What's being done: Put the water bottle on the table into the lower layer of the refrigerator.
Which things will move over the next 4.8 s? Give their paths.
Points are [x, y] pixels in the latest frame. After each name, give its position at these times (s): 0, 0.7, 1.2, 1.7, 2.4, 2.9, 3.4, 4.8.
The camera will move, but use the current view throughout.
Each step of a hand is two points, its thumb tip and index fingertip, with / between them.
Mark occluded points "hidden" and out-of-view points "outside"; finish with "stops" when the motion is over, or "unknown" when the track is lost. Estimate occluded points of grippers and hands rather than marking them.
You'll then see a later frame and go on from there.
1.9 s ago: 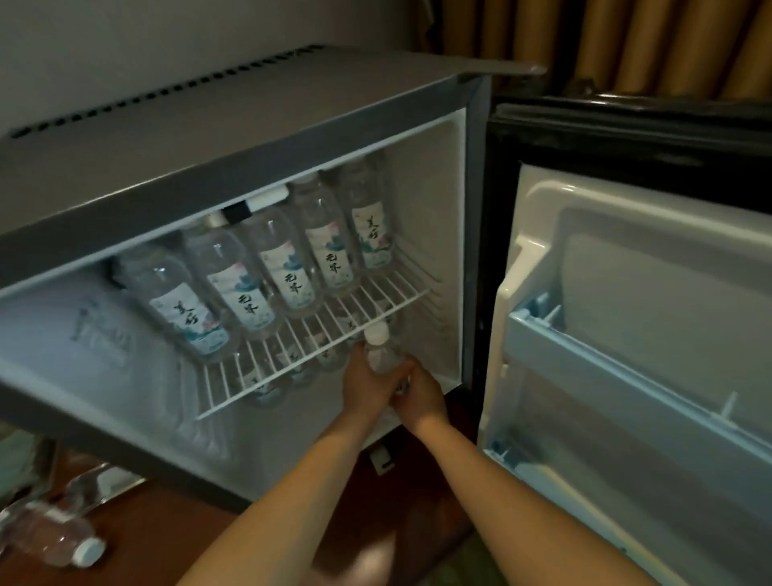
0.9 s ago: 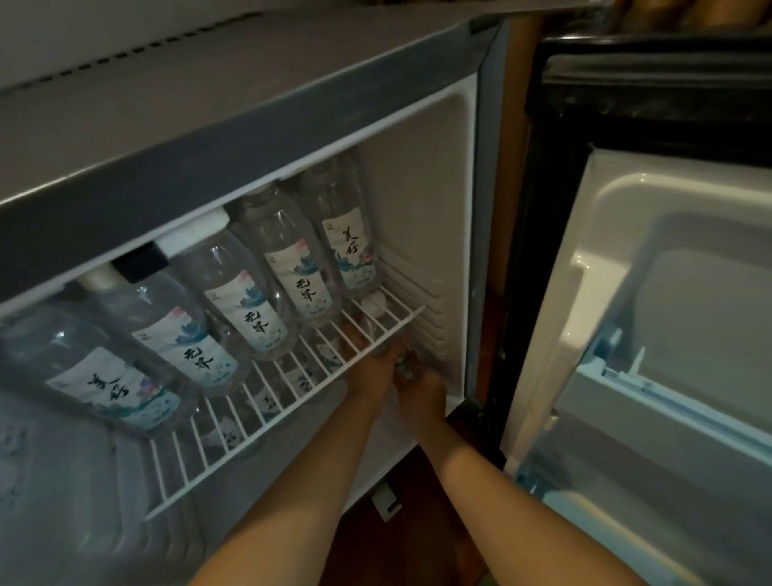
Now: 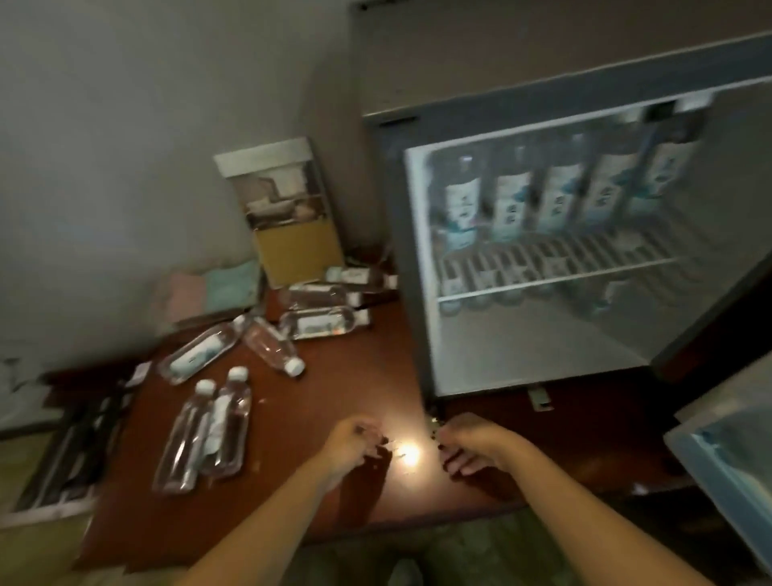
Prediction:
clear water bottle with white cap: [227, 423] [203, 417] [212, 415] [270, 391] [496, 432] [590, 335] [581, 290] [579, 291]
left hand: [379, 434]/[381, 430] [220, 447]/[219, 437] [240, 447]/[227, 430] [302, 437]/[298, 393] [511, 476]/[494, 420] [588, 363]/[567, 325] [584, 317]/[577, 290] [433, 425]/[444, 416]
right hand: [440, 436]/[437, 444] [230, 427]/[233, 434] [222, 434]/[242, 423] [274, 421]/[295, 388] [492, 473]/[482, 418] [564, 353]/[578, 321] [585, 306]/[581, 288] [484, 393]/[473, 394]

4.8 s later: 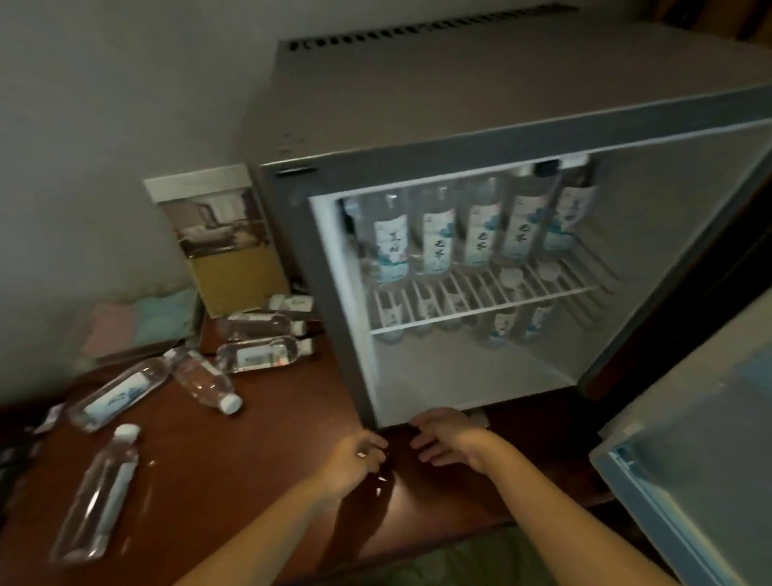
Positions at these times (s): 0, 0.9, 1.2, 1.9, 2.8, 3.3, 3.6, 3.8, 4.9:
clear water bottle with white cap: [99, 495] [102, 482] [108, 479] [147, 466] [358, 473] [480, 414] [491, 369] [481, 337] [479, 317]
left hand: [371, 461]/[384, 450] [111, 499]/[89, 476] [126, 497]/[81, 481] [156, 474]/[139, 468] [381, 499]/[377, 452] [499, 436]/[480, 398] [508, 383]/[487, 351] [497, 359]/[478, 331] [486, 336]/[464, 313]
right hand: [422, 423]/[412, 425] [176, 500]/[174, 504] [133, 483]/[131, 491] [164, 449]/[152, 462] [360, 465]/[350, 451] [491, 410]/[476, 402] [505, 360]/[486, 355] [500, 353]/[488, 338] [495, 340]/[489, 326]

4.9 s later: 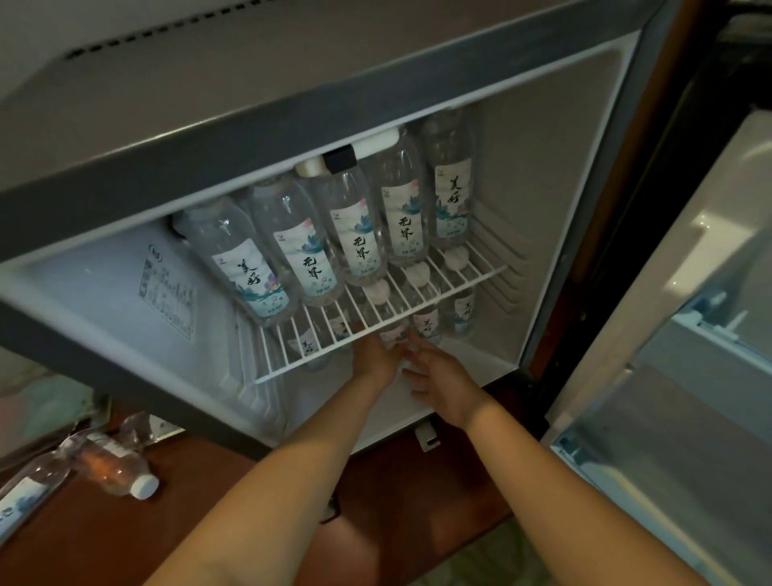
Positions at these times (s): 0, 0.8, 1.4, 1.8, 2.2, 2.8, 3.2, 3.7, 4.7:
clear water bottle with white cap: [112, 465] [112, 465] [108, 463] [113, 466] [127, 510] [194, 559] [208, 576] [195, 580] [196, 572]
clear water bottle with white cap: [151, 429] [151, 429] [151, 429] [151, 429] [151, 429] [151, 429] [151, 429] [176, 547] [136, 531]
left hand: [407, 342]/[382, 320] [162, 564]/[171, 551] [79, 506]/[85, 488] [99, 523]/[78, 475] [130, 524]/[117, 469] [197, 579]/[194, 524] outside/[228, 544] outside/[163, 519] [161, 530]/[123, 508]
right hand: [413, 346]/[408, 329] [247, 522]/[259, 521] [122, 480]/[142, 478] [127, 503]/[137, 489] [122, 532]/[125, 552] [183, 548]/outside outside/[193, 530] [180, 579]/[192, 527] [199, 532]/[192, 516]

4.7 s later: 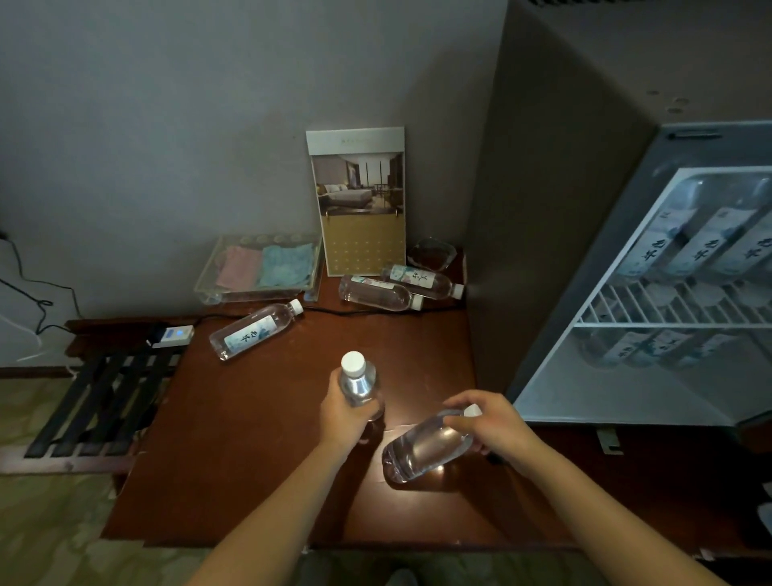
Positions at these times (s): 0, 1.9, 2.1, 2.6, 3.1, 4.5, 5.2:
clear water bottle with white cap: [429, 446] [617, 348] [605, 332] [599, 330] [596, 336] hidden [592, 336]
clear water bottle with white cap: [359, 393] [374, 388] [374, 388] [374, 388] [374, 388] [361, 384] [530, 514]
left hand: [383, 401]/[357, 371] [604, 371]/[592, 337] [574, 335]/[584, 335] [580, 341]/[572, 326] [581, 365]/[551, 343] [374, 414]/[363, 375] [530, 562]/[557, 519]
right hand: [443, 418]/[440, 403] [618, 342]/[617, 323] [608, 337]/[595, 336] [610, 360]/[601, 330] [616, 384]/[601, 348] [349, 375]/[359, 363] [566, 489]/[545, 460]

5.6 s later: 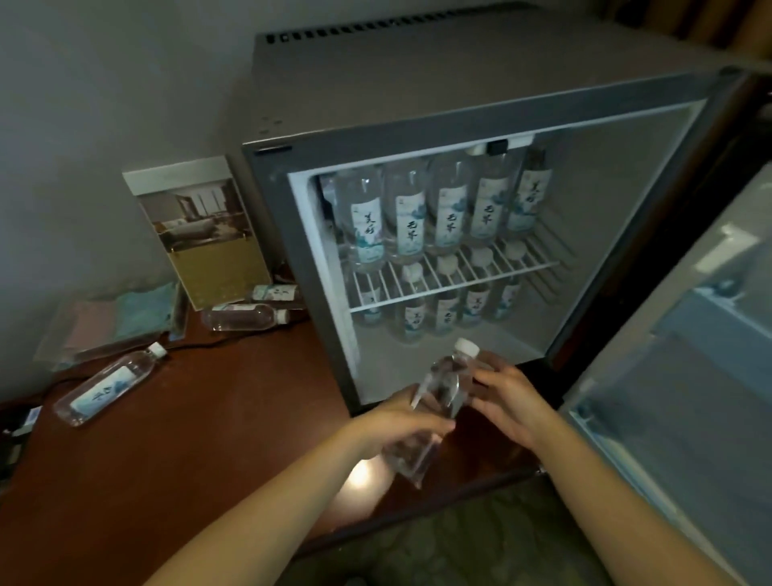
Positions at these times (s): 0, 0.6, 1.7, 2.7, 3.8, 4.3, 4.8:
clear water bottle with white cap: [433, 411] [450, 368] [380, 309] [383, 302] stops
clear water bottle with white cap: [107, 387] [107, 387] [107, 387] [107, 387] [107, 387] [111, 382] [137, 389]
left hand: [456, 429]/[451, 415] [452, 374]/[433, 350] [391, 319]/[358, 306] [411, 348]/[366, 324] [139, 416]/[146, 406] [87, 406]/[74, 386] [132, 417]/[127, 404]
right hand: [463, 373]/[456, 353] [454, 343]/[418, 367] [401, 315]/[390, 319] [469, 289]/[446, 309] [213, 409]/[207, 413] [148, 386]/[143, 396] [130, 386]/[136, 392]

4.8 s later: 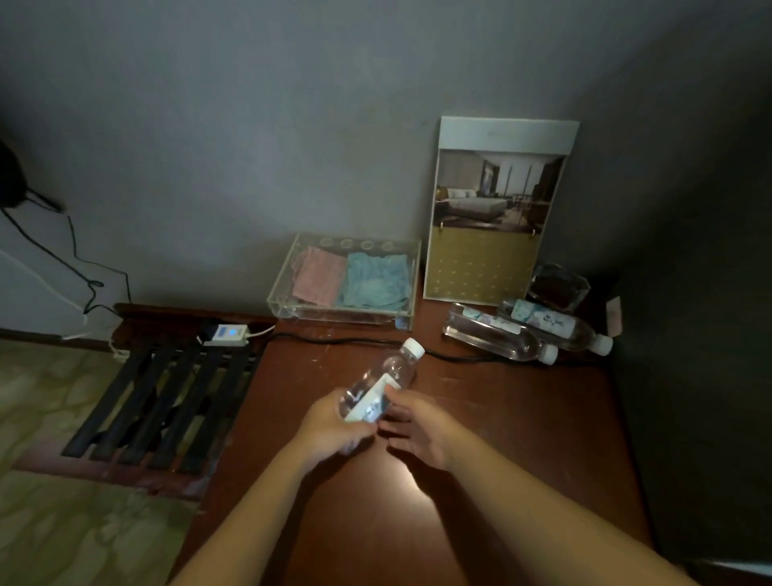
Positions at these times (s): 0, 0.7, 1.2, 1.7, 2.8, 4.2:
clear water bottle with white cap: [378, 387] [611, 477] outside outside outside hidden
left hand: [376, 427]/[364, 401] [648, 563]/[645, 473] outside outside outside [443, 412]/[452, 413]
right hand: [383, 388]/[378, 392] [615, 512]/[616, 436] outside outside outside [562, 425]/[554, 420]

